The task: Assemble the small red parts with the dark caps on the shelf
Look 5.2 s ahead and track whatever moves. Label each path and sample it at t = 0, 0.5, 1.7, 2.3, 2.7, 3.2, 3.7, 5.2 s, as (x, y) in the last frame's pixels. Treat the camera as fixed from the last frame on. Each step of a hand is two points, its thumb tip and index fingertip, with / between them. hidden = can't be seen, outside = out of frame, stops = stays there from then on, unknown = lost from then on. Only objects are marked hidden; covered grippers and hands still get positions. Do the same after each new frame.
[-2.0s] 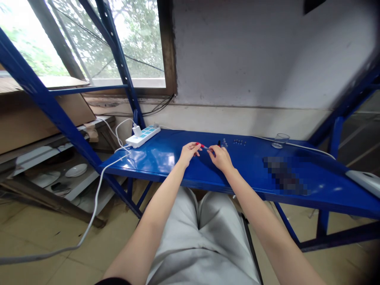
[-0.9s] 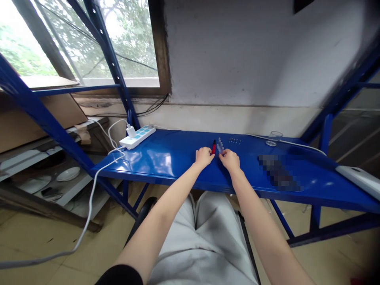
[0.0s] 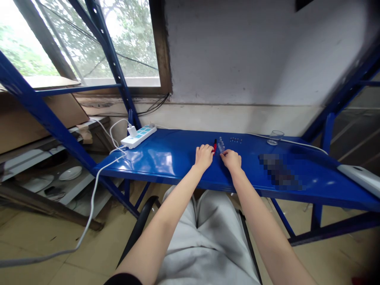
small red part: (213, 151) (189, 141) (192, 144) (191, 143) (184, 141) (180, 144) stops
left hand: (213, 153)/(214, 152) (187, 140)/(187, 140) (191, 142)/(192, 141) (194, 146)/(193, 148) (188, 144)/(187, 145) (181, 148)/(180, 148) (181, 147)/(180, 148) (211, 150)/(212, 150)
right hand: (222, 154)/(223, 156) (205, 138)/(206, 139) (198, 150)/(199, 149) (195, 147)/(196, 148) (194, 150)/(193, 146) (196, 145)/(193, 143) (230, 141)/(230, 137) (220, 152)/(222, 152)

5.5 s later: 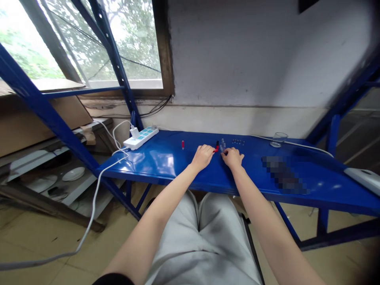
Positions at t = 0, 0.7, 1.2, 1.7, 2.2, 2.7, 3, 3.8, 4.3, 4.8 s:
small red part: (215, 150) (215, 147) (216, 148) (214, 150) (195, 143) (187, 145) stops
left hand: (214, 152)/(215, 152) (212, 149)/(212, 147) (213, 152)/(217, 144) (210, 150)/(211, 149) (194, 138)/(194, 140) (186, 139)/(187, 142) (186, 140)/(187, 142) (186, 141)/(186, 142) (185, 141)/(186, 142) (186, 142)/(187, 139)
right hand: (223, 153)/(224, 154) (219, 153)/(219, 155) (216, 151)/(218, 153) (218, 152)/(216, 152) (216, 152)/(214, 152) (216, 152)/(215, 153) (217, 152)/(215, 153) (217, 152)/(215, 153) (217, 152)/(215, 153) (222, 149)/(220, 151)

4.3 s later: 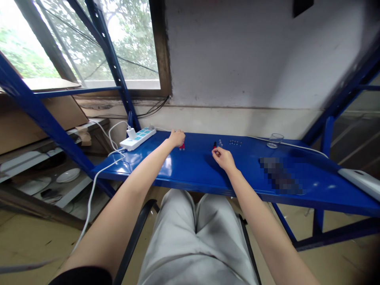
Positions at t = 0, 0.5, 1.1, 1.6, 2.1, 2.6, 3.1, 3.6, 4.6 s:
small red part: (214, 149) (214, 149) (214, 149) (212, 151) (211, 149) (211, 148) (214, 149) (213, 152) (194, 147)
left hand: (183, 142)/(183, 143) (184, 143)/(185, 140) (208, 152)/(213, 143) (212, 151)/(213, 151) (208, 150)/(209, 148) (206, 148)/(208, 146) (211, 151)/(215, 145) (211, 150)/(212, 150) (192, 144)/(195, 144)
right hand: (214, 153)/(213, 154) (219, 150)/(218, 152) (224, 155)/(224, 154) (220, 153)/(222, 153) (220, 153)/(220, 154) (217, 155)/(217, 156) (216, 153)/(217, 154) (215, 154)/(214, 155) (215, 154)/(213, 155)

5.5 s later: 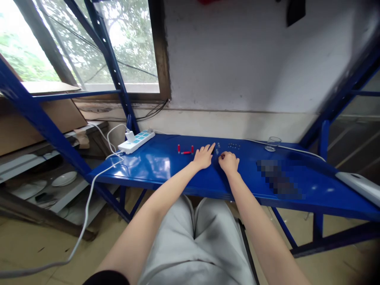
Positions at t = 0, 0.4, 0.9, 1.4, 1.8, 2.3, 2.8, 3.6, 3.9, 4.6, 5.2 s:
small black part: hidden (213, 151) (208, 152) (207, 153) (206, 153) (205, 152) (208, 152) (208, 154) (208, 154) (197, 149) (196, 150)
left hand: (211, 155)/(215, 144) (212, 153)/(214, 149) (208, 153)/(208, 151) (208, 154)/(208, 152) (208, 153)/(207, 152) (206, 152)/(206, 151) (210, 154)/(211, 147) (208, 154)/(210, 152) (208, 155)/(209, 153) (185, 148)/(186, 149) (187, 149)/(189, 150)
right hand: (222, 157)/(221, 156) (220, 156)/(220, 155) (218, 155)/(219, 154) (217, 153)/(218, 153) (217, 155)/(217, 156) (216, 156)/(216, 157) (215, 155)/(216, 156) (213, 155)/(213, 156) (212, 156)/(213, 156) (197, 154)/(198, 154) (200, 155)/(200, 154)

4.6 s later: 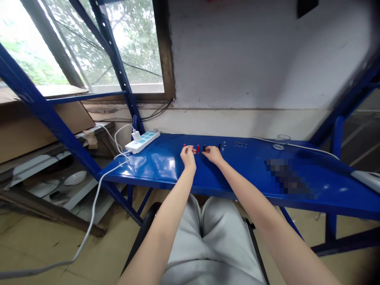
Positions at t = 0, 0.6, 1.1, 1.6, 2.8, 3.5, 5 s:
small black part: (220, 146) (220, 146) (220, 146) (219, 147) (214, 153) (214, 153) (209, 149)
left hand: (191, 147)/(193, 148) (193, 148)/(196, 149) (214, 157)/(214, 162) (217, 159)/(214, 167) (211, 152)/(211, 150) (211, 153)/(210, 153) (200, 151)/(200, 148)
right hand: (203, 153)/(204, 153) (206, 154)/(206, 153) (220, 152)/(226, 149) (217, 150)/(220, 149) (218, 155)/(219, 157) (220, 154)/(218, 154) (207, 154)/(210, 154)

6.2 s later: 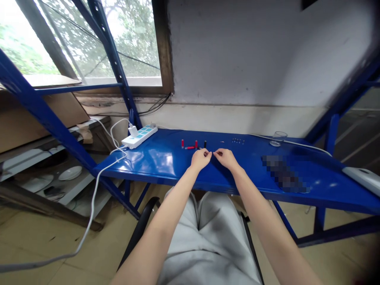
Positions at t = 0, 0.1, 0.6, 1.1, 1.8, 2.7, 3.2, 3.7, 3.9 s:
left hand: (210, 153)/(209, 156) (210, 153)/(209, 157) (209, 153)/(209, 158) (209, 153)/(209, 158) (199, 147)/(201, 152) (200, 146)/(202, 151) (207, 149)/(209, 147) (210, 150)/(211, 148) (211, 149)/(211, 148)
right hand: (215, 153)/(214, 156) (216, 154)/(218, 160) (215, 156)/(220, 162) (215, 156)/(219, 162) (212, 155)/(211, 154) (206, 146)/(206, 147) (212, 150)/(209, 147) (217, 143)/(214, 151) (219, 143)/(215, 149)

